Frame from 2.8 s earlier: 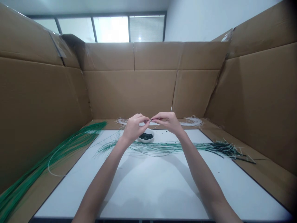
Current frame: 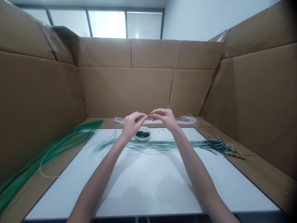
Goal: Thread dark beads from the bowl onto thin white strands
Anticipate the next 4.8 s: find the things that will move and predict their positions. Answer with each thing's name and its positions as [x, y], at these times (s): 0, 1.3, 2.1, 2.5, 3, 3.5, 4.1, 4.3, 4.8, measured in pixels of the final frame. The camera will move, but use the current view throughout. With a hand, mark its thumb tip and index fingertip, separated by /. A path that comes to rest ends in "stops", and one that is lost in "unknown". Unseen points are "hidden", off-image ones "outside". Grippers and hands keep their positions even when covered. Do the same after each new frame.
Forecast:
thin white strand: [148, 116] [148, 116] [148, 117] [148, 118] [147, 118] [146, 118] [141, 118] stops
left hand: [146, 117]/[147, 118] [146, 118]/[147, 119] [147, 119]/[149, 120] [147, 119]/[149, 120] [147, 119]/[149, 118] [144, 119]/[145, 120] [139, 119]/[140, 120] [139, 119]/[140, 120] [140, 117]/[141, 118]
right hand: [153, 115]/[151, 114] [152, 117]/[150, 115] [151, 117]/[150, 117] [150, 117]/[150, 118] [149, 118]/[148, 119] [148, 118]/[148, 119] [141, 137]/[139, 138] [142, 137]/[141, 138] [145, 125]/[143, 125]

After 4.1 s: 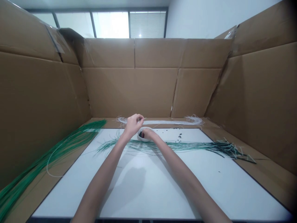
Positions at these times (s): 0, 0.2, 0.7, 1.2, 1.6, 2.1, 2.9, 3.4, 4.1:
thin white strand: [144, 118] [145, 118] [145, 117] [152, 117] stops
left hand: [143, 119]/[144, 121] [143, 119]/[144, 121] [144, 117]/[145, 119] [150, 118]/[151, 120] [150, 118]/[151, 120] [151, 118]/[152, 120] [152, 119]/[153, 121] [153, 119]/[154, 121] [151, 119]/[153, 118]
right hand: [145, 137]/[142, 138] [146, 137]/[144, 138] [149, 125]/[147, 126] [155, 119]/[155, 117] [156, 119]/[156, 117] [156, 119]/[156, 117] [156, 120]/[155, 118] stops

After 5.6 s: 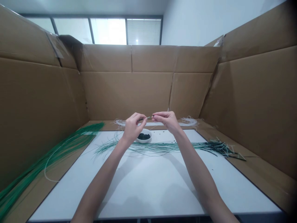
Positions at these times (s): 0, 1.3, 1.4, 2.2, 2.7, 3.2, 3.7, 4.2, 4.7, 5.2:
thin white strand: [148, 118] [150, 120] [150, 119] [150, 119] [150, 120] [149, 119] [148, 119] [146, 121] [143, 124] [138, 126]
left hand: [146, 119]/[147, 120] [148, 121]/[149, 121] [148, 121]/[150, 121] [148, 121]/[150, 122] [148, 121]/[150, 122] [148, 121]/[150, 118] [144, 122]/[145, 120] [142, 127]/[142, 128] [144, 124]/[145, 128] [137, 126]/[139, 126]
right hand: [154, 117]/[153, 115] [153, 119]/[152, 118] [153, 119]/[152, 118] [153, 119]/[152, 118] [153, 119]/[151, 119] [151, 119]/[150, 120] [153, 119]/[152, 120] [153, 119]/[152, 121] [145, 124]/[144, 125] unknown

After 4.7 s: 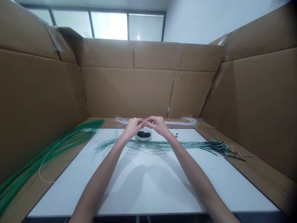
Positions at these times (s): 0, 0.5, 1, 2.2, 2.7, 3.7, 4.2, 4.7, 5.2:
thin white strand: [144, 122] [138, 124] [140, 125] [142, 124] [143, 120] [150, 114] stops
left hand: [145, 122]/[145, 126] [138, 124]/[139, 124] [139, 124]/[140, 126] [143, 123]/[142, 124] [142, 120]/[142, 121] [148, 116]/[148, 117] stops

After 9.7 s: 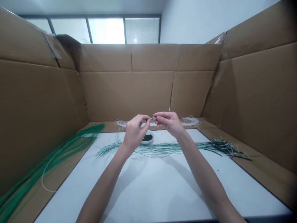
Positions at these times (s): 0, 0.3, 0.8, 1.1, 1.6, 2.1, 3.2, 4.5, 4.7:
thin white strand: [151, 118] [151, 118] [151, 119] [151, 119] [152, 119] [152, 120] [149, 121] [140, 122] [141, 122]
small dark beads: [155, 117] [156, 117] [154, 118] [154, 117] [154, 117] [154, 118] [145, 122] hidden hidden
left hand: [149, 120]/[151, 121] [149, 120]/[150, 121] [149, 121]/[151, 121] [149, 121]/[151, 122] [150, 121]/[151, 122] [150, 122]/[151, 123] [148, 122]/[147, 122] [139, 122]/[140, 123] [139, 122]/[140, 123]
right hand: [156, 118]/[154, 116] [156, 118]/[154, 116] [156, 119]/[153, 117] [156, 119]/[153, 116] [156, 119]/[154, 117] [155, 119]/[155, 116] [152, 121]/[152, 122] [144, 137]/[144, 137] [146, 136]/[145, 137]

